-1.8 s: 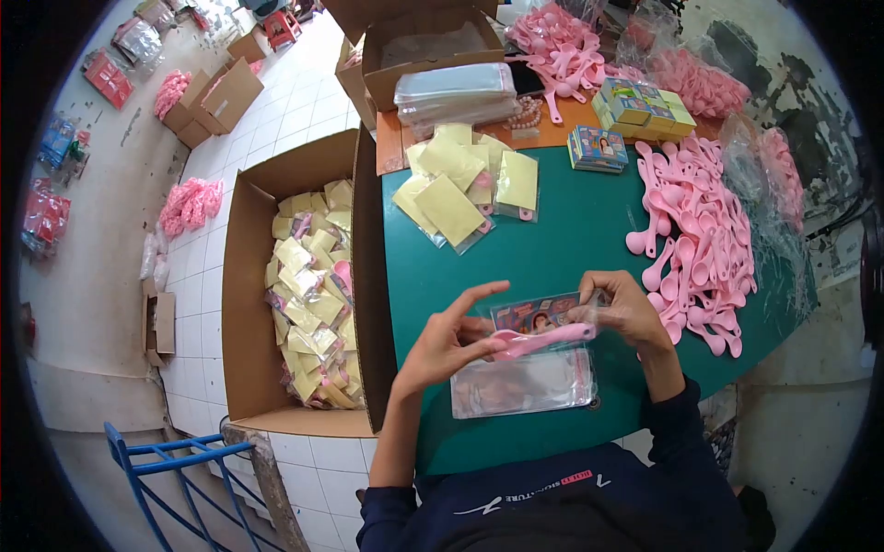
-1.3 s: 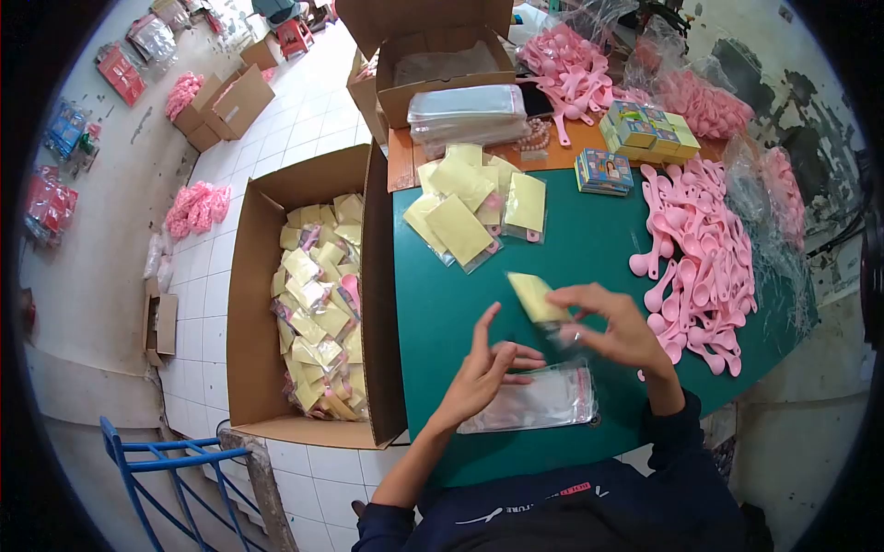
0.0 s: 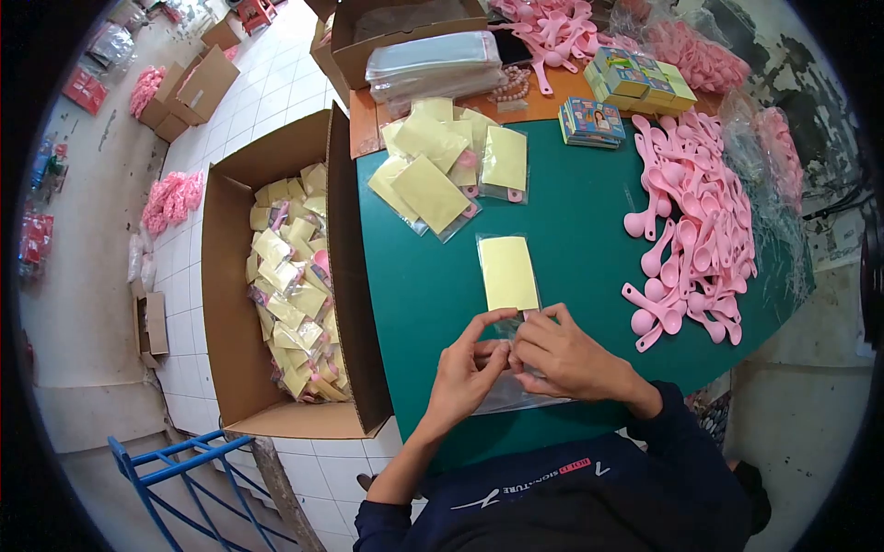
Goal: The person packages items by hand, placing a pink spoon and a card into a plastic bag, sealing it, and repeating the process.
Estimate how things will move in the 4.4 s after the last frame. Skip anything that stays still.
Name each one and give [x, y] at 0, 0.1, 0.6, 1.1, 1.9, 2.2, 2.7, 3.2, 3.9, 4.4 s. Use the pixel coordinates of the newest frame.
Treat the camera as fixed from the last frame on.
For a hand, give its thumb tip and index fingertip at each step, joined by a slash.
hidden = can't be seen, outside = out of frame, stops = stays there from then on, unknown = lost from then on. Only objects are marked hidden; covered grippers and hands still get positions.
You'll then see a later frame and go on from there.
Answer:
clear bag with yellow-backed card and pink spoon: [507, 280] [505, 279] [506, 278] [504, 275] [503, 269] [501, 268] [459, 132] [485, 125] stops
pink plastic spoon: [649, 305] [649, 305] [649, 305] [649, 305] [649, 305] [649, 305] [649, 305] [641, 297] [593, 291] [585, 285]
clear plastic bag: hidden hidden hidden hidden hidden hidden [516, 378] [530, 377] [525, 350] [546, 334]
left hand: [501, 345]/[507, 313] [491, 333]/[497, 307] [494, 335]/[513, 328] [494, 337]/[491, 323] [492, 307]/[479, 298] [488, 307]/[479, 299] [455, 211]/[437, 180] [542, 351]/[540, 335] [524, 338]/[517, 316] [523, 317]/[531, 285]
right hand: [520, 373]/[523, 365] [541, 395]/[545, 382] [592, 323]/[594, 268] [539, 316]/[539, 300] [538, 287]/[543, 284] [537, 291]/[530, 268] [630, 298]/[622, 267] [641, 281]/[640, 265] [637, 273]/[645, 251] [621, 260]/[627, 236]

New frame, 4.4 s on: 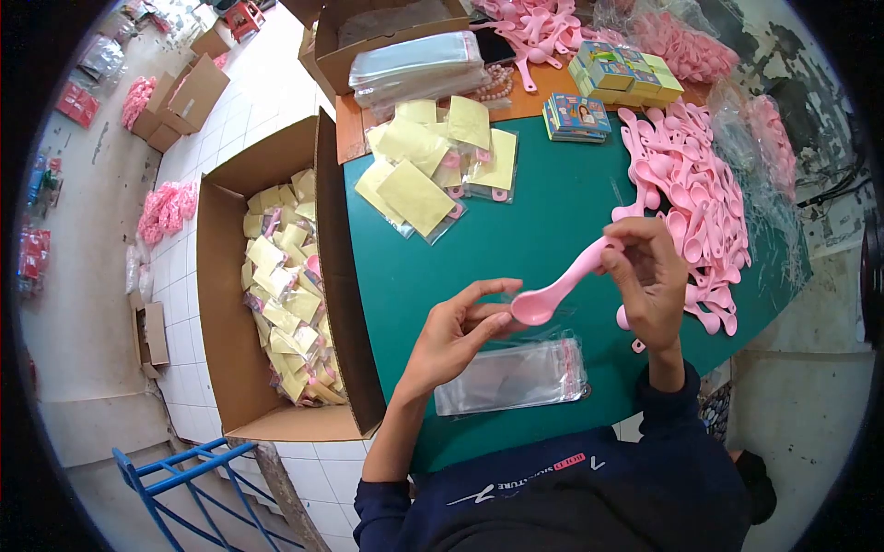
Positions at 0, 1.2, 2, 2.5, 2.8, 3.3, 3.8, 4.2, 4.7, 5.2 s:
pink plastic spoon: [566, 282] [483, 326] [506, 321] [517, 329] [520, 325] [530, 299] [495, 338] [496, 342] stops
clear plastic bag: [532, 331] [514, 290] [543, 298] [544, 311] [535, 319] [534, 289] [475, 307] [479, 306] [480, 315] [482, 316]
picture card with yellow back: [577, 113] [570, 114] [566, 287] [542, 301] [526, 311] [518, 283] [472, 300] [475, 304] [472, 314] [475, 316]
left hand: [508, 315]/[515, 283] [476, 286]/[490, 280] [508, 286]/[514, 287] [522, 305]/[523, 286] [529, 312]/[505, 250] [489, 321]/[475, 250] [475, 361]/[445, 311] [496, 387]/[444, 336] [469, 398]/[467, 360] [477, 399]/[467, 356]
right hand: [603, 255]/[608, 231] [588, 106]/[588, 105] [602, 275]/[592, 260] [569, 302]/[564, 284] [551, 311]/[541, 297] [553, 278]/[559, 271] [517, 368]/[506, 348] [509, 361]/[506, 342] [496, 401]/[491, 384] [494, 409]/[492, 390]

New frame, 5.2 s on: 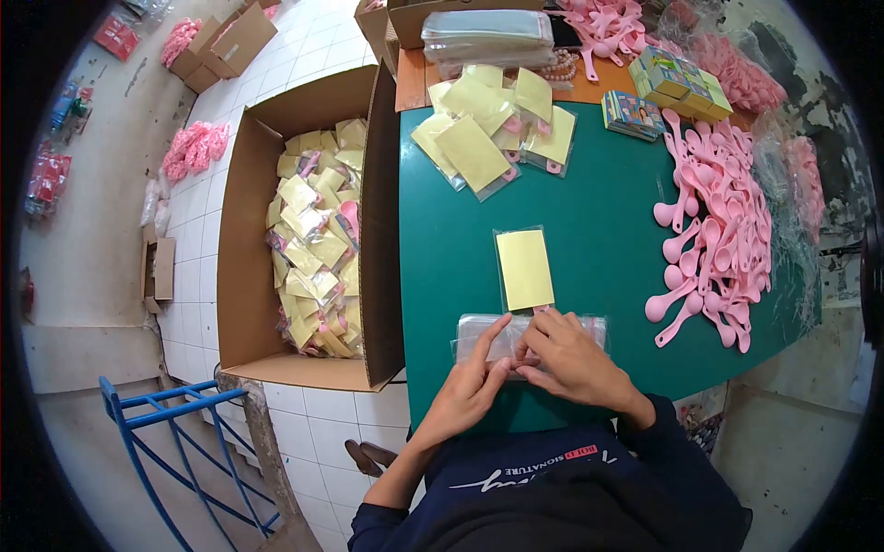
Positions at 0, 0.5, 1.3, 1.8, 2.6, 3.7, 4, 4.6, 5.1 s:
pink plastic spoon: [538, 311] [540, 313] [545, 304] [557, 312] [554, 309] [540, 179] [522, 186] stops
clear plastic bag: [525, 276] [523, 276] [529, 271] [534, 280] [528, 272] [524, 138] [507, 151] stops
picture card with yellow back: [525, 269] [524, 268] [529, 263] [535, 272] [528, 268] [523, 131] [508, 146] stops
pink plastic spoon: [668, 299] [668, 299] [668, 299] [668, 299] [668, 299] [668, 299] [668, 299] [661, 249] [615, 300]
clear plastic bag: hidden hidden hidden hidden hidden [568, 312] [568, 312] [574, 319] [582, 292]
left hand: [506, 360]/[503, 315] [518, 341]/[515, 298] [510, 338]/[524, 325] [517, 335]/[517, 325] [516, 311]/[507, 301] [521, 175]/[513, 143] [550, 329]/[553, 288] [550, 317]/[556, 308] [549, 298]/[548, 297]
right hand: [522, 374]/[524, 353] [533, 385]/[538, 363] [559, 323]/[560, 308] [572, 322]/[576, 308] [565, 292]/[573, 290] [671, 305]/[656, 271] [664, 311]/[652, 277] [657, 260]/[655, 247] [631, 315]/[621, 287]

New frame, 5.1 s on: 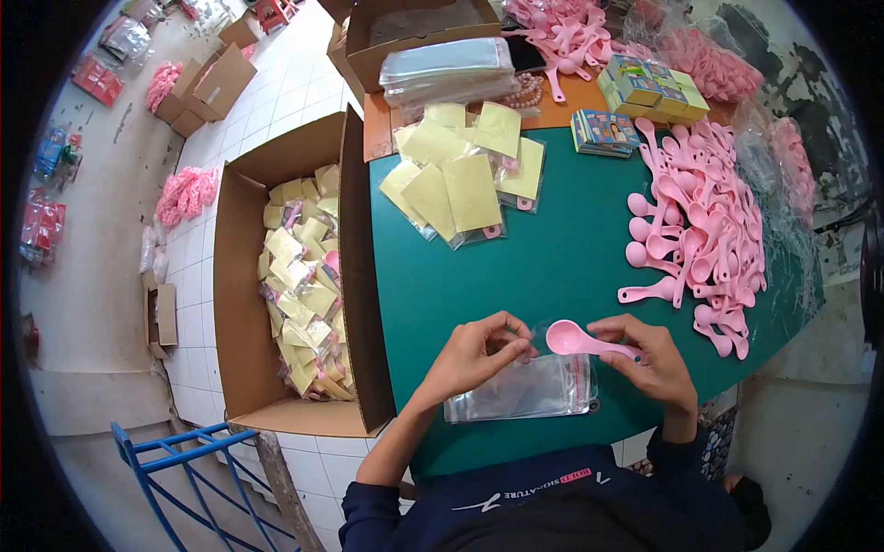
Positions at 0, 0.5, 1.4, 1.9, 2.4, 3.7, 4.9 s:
pink plastic spoon: [588, 342] [578, 306] [567, 306] [508, 318] [505, 327] [538, 364] [534, 362]
clear plastic bag: [532, 362] [532, 344] [551, 310] [529, 279] [538, 299] [562, 366] [540, 360]
picture card with yellow back: hidden hidden hidden [602, 119] [603, 128] [568, 338] [542, 349]
left hand: [525, 343]/[524, 341] [524, 326]/[528, 322] [534, 319]/[543, 311] [512, 282]/[535, 291] [512, 296]/[535, 292] [551, 333]/[552, 288] [500, 348]/[490, 305]
right hand: [607, 354]/[596, 326] [601, 312]/[592, 300] [585, 298]/[610, 275] [574, 307]/[548, 273] [627, 118]/[642, 120] [559, 343]/[561, 312] [573, 334]/[573, 329]

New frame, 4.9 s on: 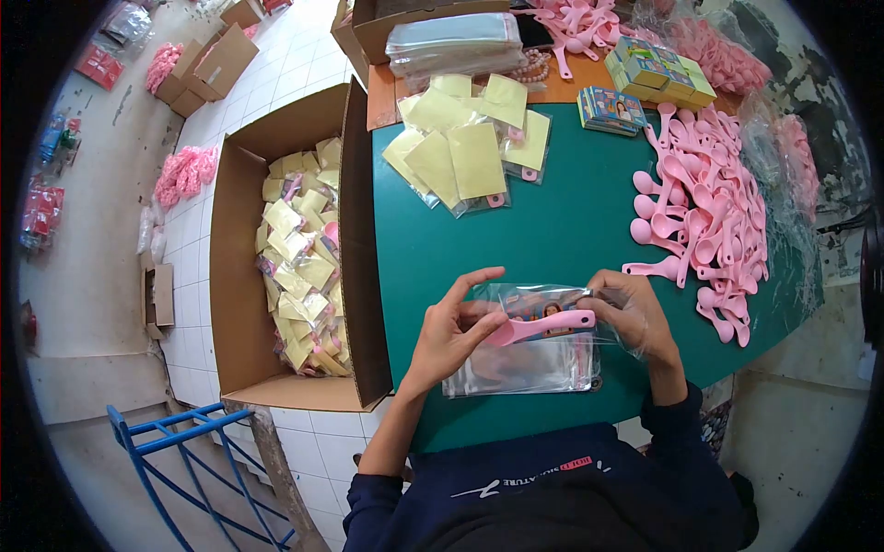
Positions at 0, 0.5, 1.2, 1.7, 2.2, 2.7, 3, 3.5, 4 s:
pink plastic spoon: [541, 326] [540, 326] [531, 324] [527, 319] [537, 320] [519, 297] [521, 303] [539, 317] [561, 303]
clear plastic bag: [552, 316] [551, 314] [545, 315] [538, 306] [545, 305] [534, 287] [538, 294] [555, 306] [543, 264]
picture card with yellow back: [550, 313] [557, 306] [554, 300] [552, 293] [551, 295] [548, 279] [550, 285] [550, 284] [538, 245]
left hand: [503, 317]/[494, 272] [513, 333]/[494, 269] [505, 323]/[496, 274] [501, 312]/[491, 270] [509, 321]/[499, 273] [496, 309]/[487, 273] [499, 306]/[493, 275] [504, 312]/[498, 269] [510, 323]/[505, 282]
right hand: [578, 304]/[577, 301] [576, 318]/[577, 306] [574, 315]/[575, 310] [567, 315]/[571, 310] [570, 302]/[588, 304] [573, 295]/[575, 292] [568, 306]/[579, 305] [569, 306]/[580, 304] [566, 329]/[568, 281]

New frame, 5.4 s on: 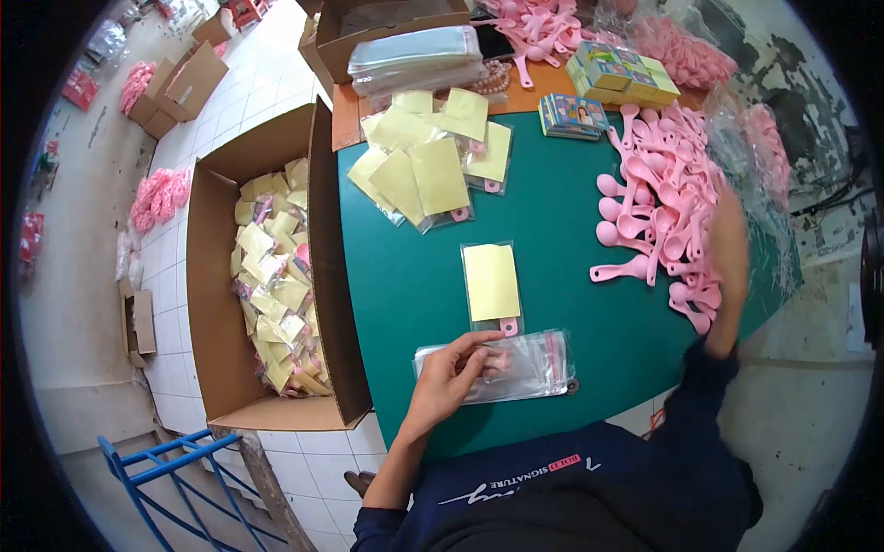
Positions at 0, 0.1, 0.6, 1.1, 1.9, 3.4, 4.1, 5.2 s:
pink plastic spoon: [508, 326] [511, 325] [512, 342] [516, 342] [508, 343] [481, 208] stops
clear plastic bag: [492, 290] [493, 288] [495, 308] [494, 303] [487, 303] [473, 171] stops
picture card with yellow back: [490, 282] [491, 280] [495, 297] [493, 298] [487, 299] [473, 165] stops
pink plastic spoon: [622, 270] [622, 270] [622, 270] [622, 270] [622, 270] [566, 336] [556, 312] [454, 320]
clear plastic bag: hidden hidden hidden hidden [495, 370] [505, 368] [501, 365] [460, 292]
left hand: [484, 350]/[500, 333] [486, 351]/[501, 335] [468, 364]/[470, 349] [488, 360]/[482, 353] [475, 351]/[466, 328] [516, 373]/[511, 360] [508, 330]/[500, 283] [450, 278]/[432, 244]
right hand: [718, 210]/[722, 193] [581, 328]/[571, 278] [528, 357]/[522, 347] [532, 338]/[531, 335] [520, 334]/[515, 307] [590, 312]/[594, 296] [591, 287]/[600, 267] [599, 105]/[607, 105]

